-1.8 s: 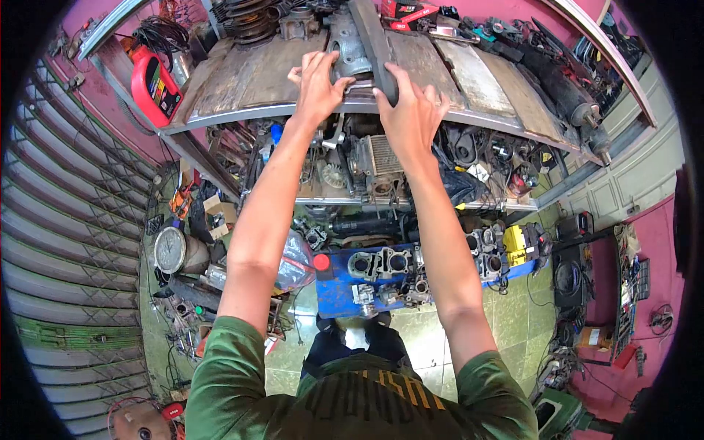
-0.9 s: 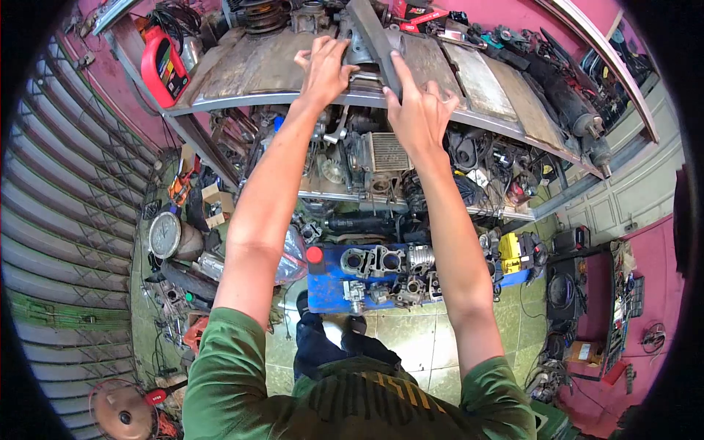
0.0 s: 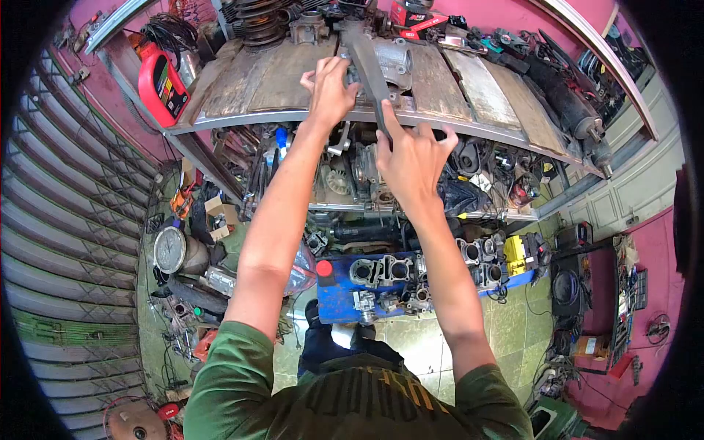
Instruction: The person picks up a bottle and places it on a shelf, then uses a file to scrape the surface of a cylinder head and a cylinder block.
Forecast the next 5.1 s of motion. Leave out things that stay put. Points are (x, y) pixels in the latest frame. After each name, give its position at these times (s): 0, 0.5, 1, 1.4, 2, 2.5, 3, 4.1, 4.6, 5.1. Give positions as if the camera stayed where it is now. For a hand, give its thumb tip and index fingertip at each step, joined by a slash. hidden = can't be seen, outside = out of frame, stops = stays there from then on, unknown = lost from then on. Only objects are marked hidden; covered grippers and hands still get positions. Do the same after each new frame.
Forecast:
dark long-handled brush: (373, 79) (391, 100) (394, 97) (402, 107) (428, 81) (426, 102) (409, 118) (409, 75) (424, 84) (412, 84)
left hand: (355, 88)/(349, 62) (359, 90)/(355, 66) (359, 93)/(353, 68) (358, 94)/(353, 68) (361, 89)/(355, 64) (361, 90)/(354, 66) (360, 90)/(355, 65) (365, 90)/(358, 64) (366, 86)/(354, 59) (374, 91)/(355, 70)
right hand: (384, 134)/(386, 103) (394, 155)/(400, 126) (395, 146)/(401, 116) (402, 154)/(408, 126) (419, 122)/(433, 100) (417, 129)/(432, 112) (402, 168)/(414, 142) (410, 126)/(420, 96) (419, 128)/(432, 103) (408, 132)/(416, 105)

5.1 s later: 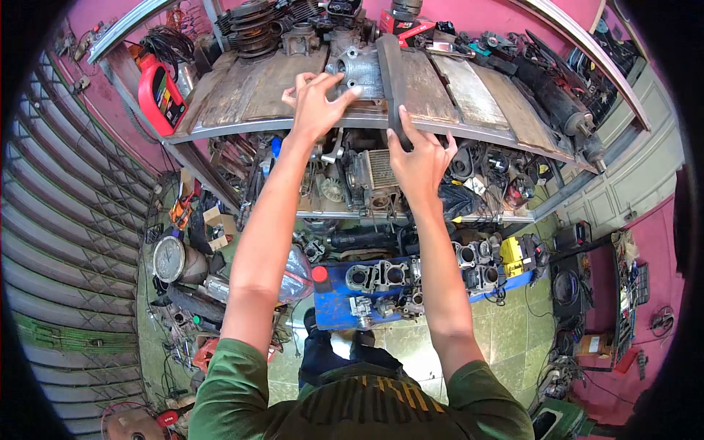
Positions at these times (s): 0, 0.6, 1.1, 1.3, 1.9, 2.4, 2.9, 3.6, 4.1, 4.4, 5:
dark long-handled brush: (394, 88) (396, 99) (400, 102) (387, 91) (371, 94) (358, 74) (339, 61) (337, 75) (346, 64) (355, 89) (358, 67)
silver metal cylinder head: (362, 73) (361, 81) (360, 81) (353, 81) (340, 79) (340, 77) (341, 79) (348, 73) (344, 76) stops
left hand: (359, 97)/(341, 78) (358, 96)/(346, 86) (354, 95)/(350, 84) (345, 100)/(337, 89) (345, 89)/(312, 72) (346, 91)/(302, 71) (352, 101)/(318, 88) (350, 103)/(314, 83) (351, 108)/(315, 72) stops
right hand: (392, 134)/(399, 108) (395, 151)/(402, 125) (397, 148)/(405, 123) (387, 136)/(393, 111) (371, 140)/(377, 115) (368, 116)/(372, 91) (356, 103)/(352, 82) (362, 115)/(358, 94) (362, 101)/(361, 78) (365, 128)/(368, 106) (367, 106)/(371, 86)

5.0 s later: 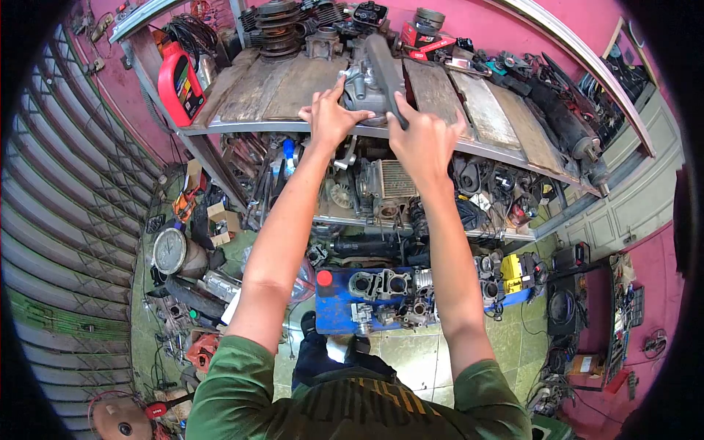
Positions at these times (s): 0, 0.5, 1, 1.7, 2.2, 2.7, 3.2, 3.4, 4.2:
dark long-handled brush: (388, 79) (386, 85) (382, 89) (410, 76) (392, 91) (377, 71) (418, 104) stops
left hand: (373, 119)/(341, 78) (372, 118)/(341, 77) (373, 118)/(341, 76) (373, 118)/(342, 77) (373, 118)/(340, 77) (373, 118)/(342, 75) (372, 117)/(341, 76) (373, 117)/(340, 77) (373, 77)/(350, 50)
right hand: (394, 118)/(399, 99) (391, 127)/(396, 106) (386, 135)/(389, 113) (413, 108)/(419, 91) (396, 134)/(403, 112) (384, 109)/(388, 90) (413, 138)/(423, 120) stops

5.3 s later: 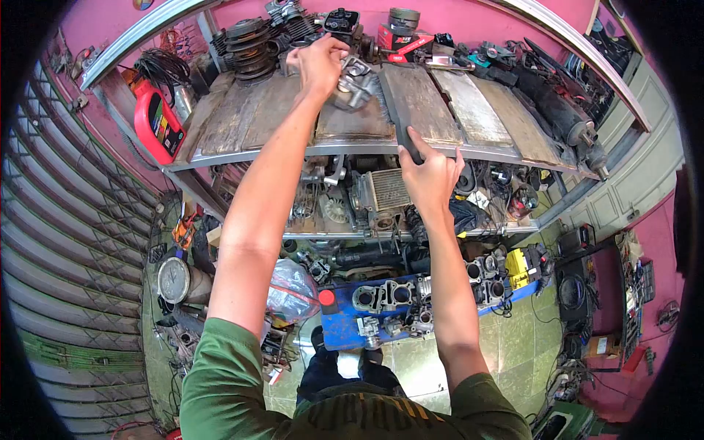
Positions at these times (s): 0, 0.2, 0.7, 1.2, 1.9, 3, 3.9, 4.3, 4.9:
dark long-handled brush: (400, 112) (400, 120) (369, 96) (338, 101) (335, 114) (308, 140) (313, 137) (313, 133) (307, 110)
silver metal cylinder head: (351, 84) (350, 92) (330, 93) (314, 98) (311, 99) (317, 100) stops
left hand: (341, 52)/(344, 49) (336, 66)/(340, 62) (305, 91)/(303, 85) (304, 99)/(284, 84) (306, 116)/(290, 96) (304, 132)/(281, 107) (307, 135)/(287, 106) (305, 131)/(287, 106) (306, 125)/(287, 102)
right hand: (402, 149)/(409, 130) (403, 154)/(410, 134) (370, 133)/(376, 114) (348, 141)/(351, 120) (340, 161)/(345, 138) (320, 185)/(318, 162) (329, 180)/(327, 159) (323, 175)/(323, 152) (323, 152)/(324, 131)

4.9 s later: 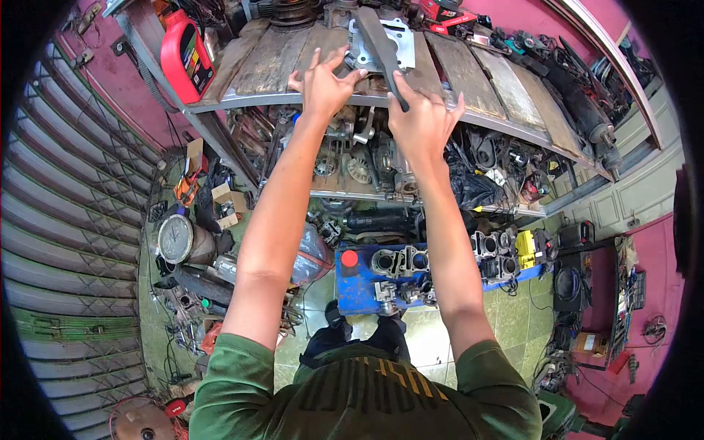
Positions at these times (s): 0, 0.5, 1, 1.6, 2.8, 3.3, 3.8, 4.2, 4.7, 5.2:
dark long-handled brush: (384, 55) (384, 59) (401, 79) (405, 43) (399, 82) (401, 82) (402, 86) (408, 94) (450, 90) (443, 60)
silver metal cylinder head: (382, 46) (380, 45) (381, 46) (377, 48) (382, 57) (382, 53) (380, 57) (386, 62) (405, 54) (402, 47)
left hand: (368, 73)/(348, 47) (366, 72)/(348, 48) (367, 69)/(349, 45) (366, 78)/(349, 50) (357, 67)/(338, 54) (364, 43)/(359, 13) (368, 37)/(361, 25) (378, 39)/(372, 28) (404, 38)/(405, 27) (396, 62)/(396, 48)
right hand: (394, 100)/(399, 78) (390, 105)/(393, 83) (403, 119)/(407, 99) (407, 84)/(413, 63) (398, 132)/(406, 110) (401, 133)/(407, 110) (407, 136)/(414, 113) (413, 142)/(420, 119) (442, 137)/(454, 116) (437, 106)/(448, 86)

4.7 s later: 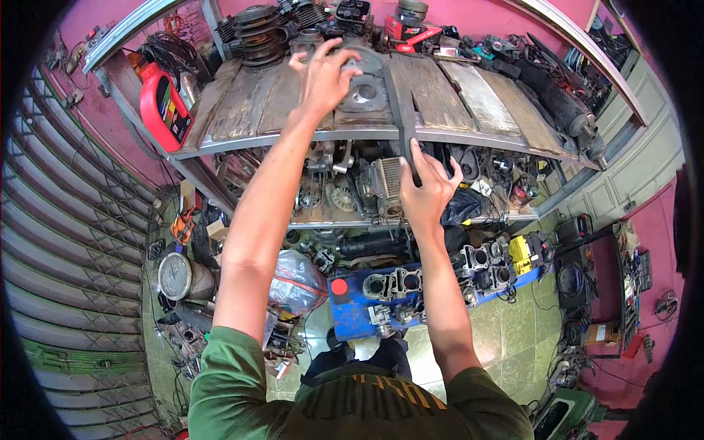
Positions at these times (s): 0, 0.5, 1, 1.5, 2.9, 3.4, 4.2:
dark long-handled brush: (406, 115) (393, 88) (384, 122) (368, 126) (358, 110) (350, 101) (371, 91)
left hand: (358, 69)/(358, 57) (352, 95)/(350, 82) (351, 119)/(331, 77) (351, 122)/(332, 78) (342, 122)/(321, 91) (338, 118)/(320, 91) (346, 112)/(323, 83)
right hand: (404, 164)/(412, 141) (393, 134)/(401, 112) (386, 171)/(391, 148) (376, 177)/(379, 153) (371, 160)/(373, 134) (365, 152)/(365, 129) (383, 137)/(387, 118)

